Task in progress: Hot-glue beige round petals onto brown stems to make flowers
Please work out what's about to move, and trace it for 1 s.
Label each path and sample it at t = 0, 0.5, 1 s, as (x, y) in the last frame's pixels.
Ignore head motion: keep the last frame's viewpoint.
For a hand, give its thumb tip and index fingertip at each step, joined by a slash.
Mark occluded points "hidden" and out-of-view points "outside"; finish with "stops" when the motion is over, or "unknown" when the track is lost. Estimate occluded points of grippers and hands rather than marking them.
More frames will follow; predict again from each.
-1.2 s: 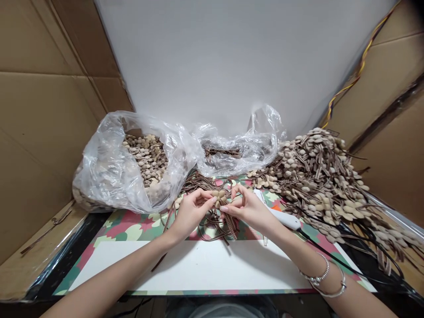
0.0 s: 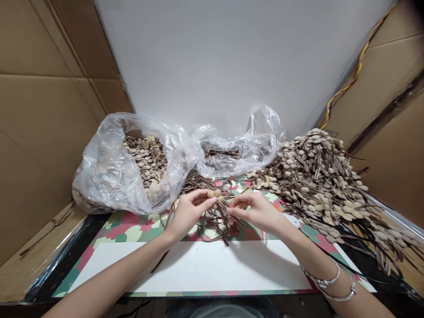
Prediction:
right hand: (227, 210)/(231, 216) (228, 206)/(230, 207) (226, 207)/(224, 208)

